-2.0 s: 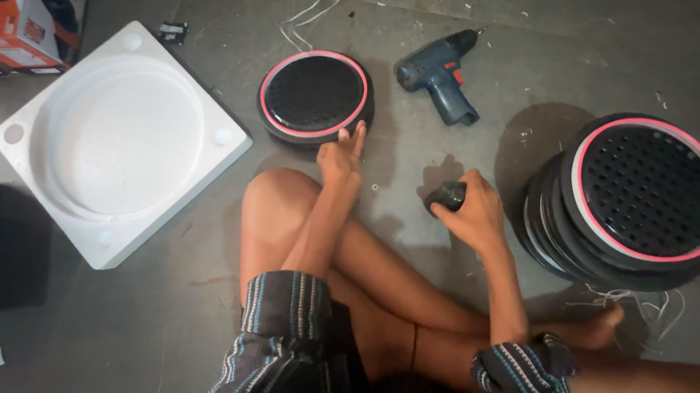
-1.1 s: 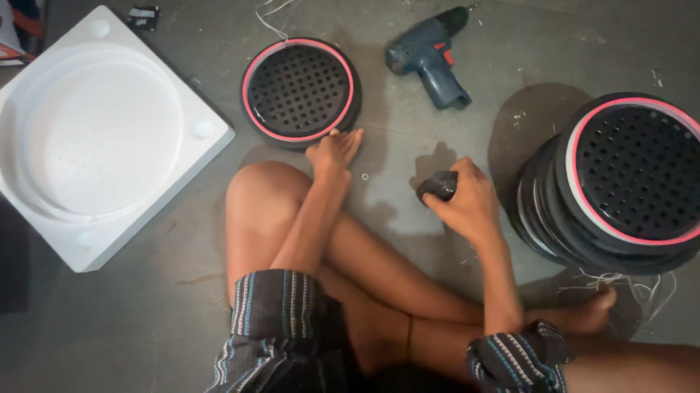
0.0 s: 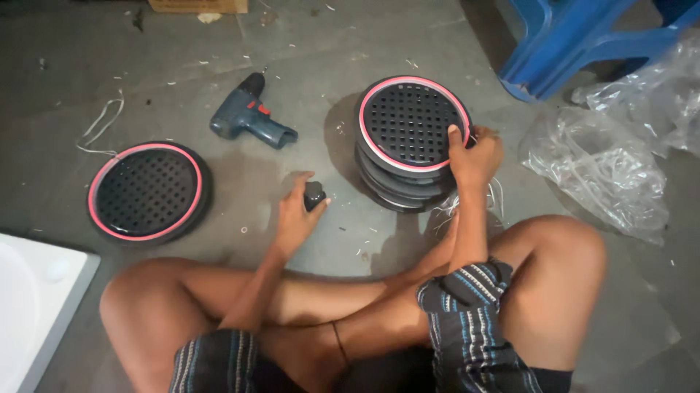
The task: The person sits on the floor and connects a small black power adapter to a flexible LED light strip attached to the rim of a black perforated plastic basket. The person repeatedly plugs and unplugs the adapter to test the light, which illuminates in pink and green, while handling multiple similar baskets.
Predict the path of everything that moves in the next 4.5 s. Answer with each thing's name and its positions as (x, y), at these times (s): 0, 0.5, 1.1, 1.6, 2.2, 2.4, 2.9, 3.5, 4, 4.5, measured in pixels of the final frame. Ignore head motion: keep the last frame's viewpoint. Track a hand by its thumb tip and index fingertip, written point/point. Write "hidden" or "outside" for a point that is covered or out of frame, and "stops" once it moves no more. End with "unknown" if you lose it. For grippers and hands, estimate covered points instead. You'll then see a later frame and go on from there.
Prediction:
small black power adapter: (313, 195) (357, 232) (301, 216) (281, 184) (217, 192) (252, 191) (270, 180) (268, 182) (272, 181) (276, 180)
black perforated basket with pink LED rim: (413, 124) (448, 130) (411, 130) (417, 105) (289, 192) (287, 196) (281, 193) stops
left hand: (327, 202)/(310, 174) (351, 221)/(351, 212) (309, 208)/(310, 194) (274, 172)/(271, 158) (212, 177)/(222, 160) (253, 178)/(258, 165) (289, 184)/(275, 168) (292, 189)/(278, 173) (291, 188)/(286, 173) (290, 188)/(284, 173)
right hand: (453, 130)/(473, 130) (477, 133)/(498, 124) (443, 137)/(469, 125) (429, 122)/(459, 107) (285, 231)/(279, 222) (281, 252)/(277, 224) (359, 219)/(361, 213) (331, 216)/(320, 199) (299, 180)/(301, 161) (299, 183)/(310, 155)

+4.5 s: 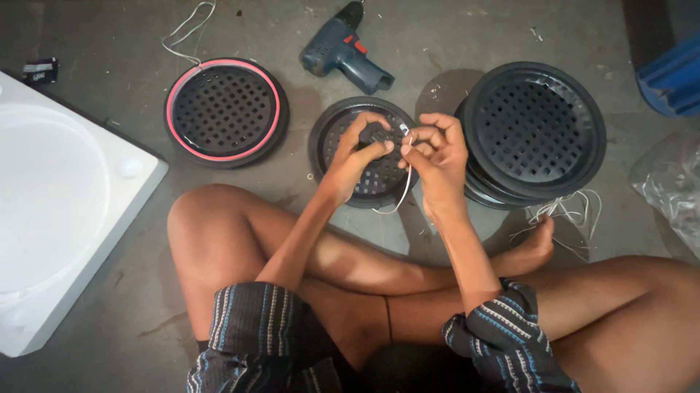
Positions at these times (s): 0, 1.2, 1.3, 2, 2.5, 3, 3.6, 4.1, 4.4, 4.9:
left hand: (386, 149)/(384, 131) (390, 148)/(388, 143) (390, 146)/(389, 142) (392, 144)/(380, 143) (386, 142)/(385, 134) (388, 145)/(388, 143) (384, 129)/(381, 129) (377, 153)/(368, 119) (387, 153)/(387, 131) (387, 153)/(385, 129)
right hand: (403, 147)/(423, 118) (402, 147)/(422, 121) (400, 149)/(420, 123) (400, 149)/(417, 129) (394, 150)/(403, 143) (376, 128)/(390, 114) (392, 145)/(402, 141) (404, 142)/(415, 132) (400, 144)/(412, 129) (399, 144)/(406, 132)

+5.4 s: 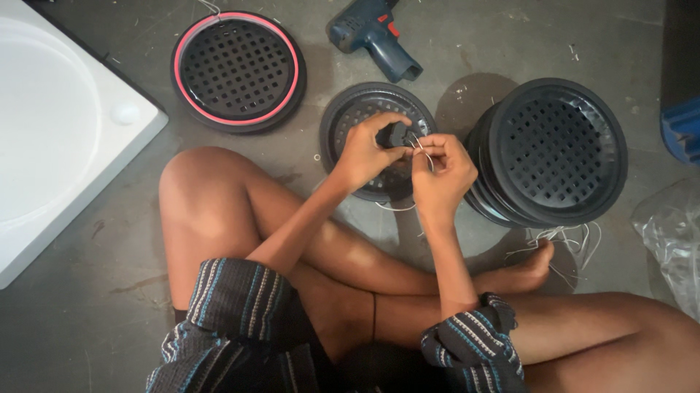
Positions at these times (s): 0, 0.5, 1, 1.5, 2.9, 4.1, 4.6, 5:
small black power adapter: (392, 135) (396, 138) (398, 139) (395, 134) (333, 74) (385, 127) stops
black perforated basket with pink LED rim: (377, 142) (377, 142) (377, 142) (377, 142) (415, 134) (401, 162) (395, 162) (395, 162)
left hand: (407, 153)/(406, 121) (402, 151)/(409, 120) (403, 151)/(411, 121) (412, 138)/(408, 122) (350, 71)/(354, 55) (409, 127)/(406, 118) stops
right hand: (420, 149)/(421, 142) (423, 149)/(422, 141) (422, 149)/(422, 141) (418, 146)/(423, 135) (484, 149)/(470, 152) (442, 146)/(446, 137) (413, 125)/(415, 120) (416, 128)/(416, 120)

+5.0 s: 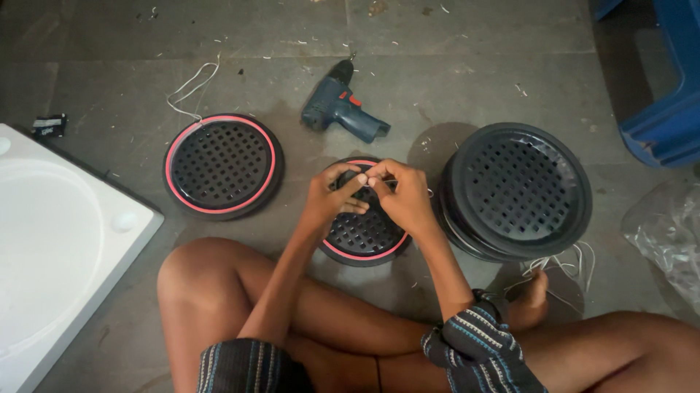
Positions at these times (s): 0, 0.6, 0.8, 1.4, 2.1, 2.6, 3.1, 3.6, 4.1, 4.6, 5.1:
small black power adapter: (346, 181) (345, 182) (349, 186) (352, 189) (345, 180) (291, 176) (306, 191) (271, 192) (245, 201) (192, 187) (182, 177)
black perforated basket with pink LED rim: (363, 212) (363, 212) (363, 212) (363, 212) (363, 212) (359, 208) (363, 215) (337, 200) (329, 163) (244, 55) (230, 143)
left hand: (361, 178)/(360, 172) (362, 180)/(362, 175) (366, 183)/(365, 176) (369, 185)/(368, 176) (364, 193)/(347, 168) (311, 173)/(292, 176) (302, 172)/(307, 177) (272, 176)/(285, 182) (242, 172)/(261, 176) (163, 169)/(173, 172) (189, 163)/(184, 185)
right hand: (372, 180)/(371, 173) (372, 180)/(372, 174) (376, 180)/(375, 174) (380, 183)/(376, 178) (406, 160)/(408, 156) (393, 186)/(408, 193) (404, 175)/(403, 168) (396, 168)/(380, 147) (379, 116)/(374, 121) (283, 38)/(298, 56) (243, 92)/(259, 98)

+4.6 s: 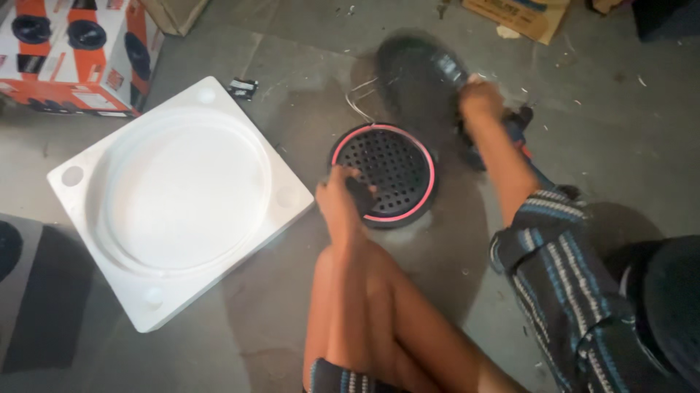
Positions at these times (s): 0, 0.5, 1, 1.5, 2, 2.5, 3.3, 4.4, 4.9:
small black power adapter: (360, 194) (344, 180) (349, 182) (362, 190) (373, 194) (509, 277) (491, 231) (496, 248) (540, 257)
black perforated basket with pink LED rim: (424, 85) (380, 158) (377, 161) (378, 163) stops
black perforated basket with pink LED rim: (678, 306) (678, 306) (678, 306) (678, 306) (678, 306) (667, 299) (609, 230) (478, 242) (478, 242)
left hand: (346, 172)/(347, 176) (357, 171)/(340, 187) (365, 176)/(342, 190) (378, 184)/(352, 197) (389, 187)/(360, 195) (531, 264)/(522, 274) (502, 209)/(505, 214) (523, 242)/(511, 238) (549, 277)/(546, 245)
right hand: (471, 80)/(474, 98) (415, 119)/(425, 127) (407, 122)/(416, 128) (394, 118)/(401, 119) (398, 130)/(414, 115) outside outside (626, 342)/outside (607, 304)/(603, 297)

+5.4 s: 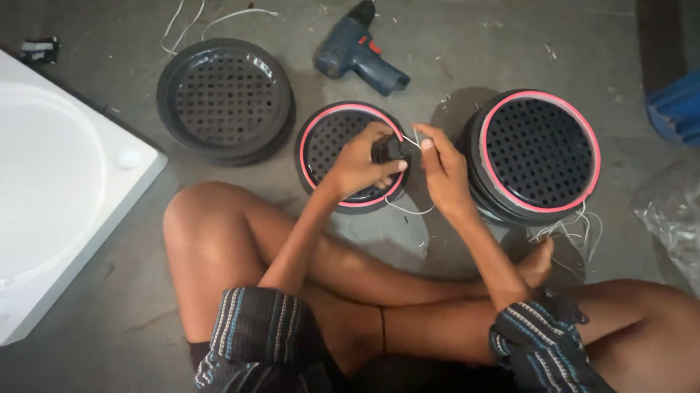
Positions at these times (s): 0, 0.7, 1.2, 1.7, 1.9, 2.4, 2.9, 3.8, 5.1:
right hand: (424, 140)/(414, 127) (412, 153)/(411, 150) (414, 152)/(414, 147) (415, 151)/(416, 148) (415, 151)/(418, 146) (417, 151)/(421, 145) (412, 153)/(416, 143) (413, 153)/(415, 151) (411, 154)/(412, 146)

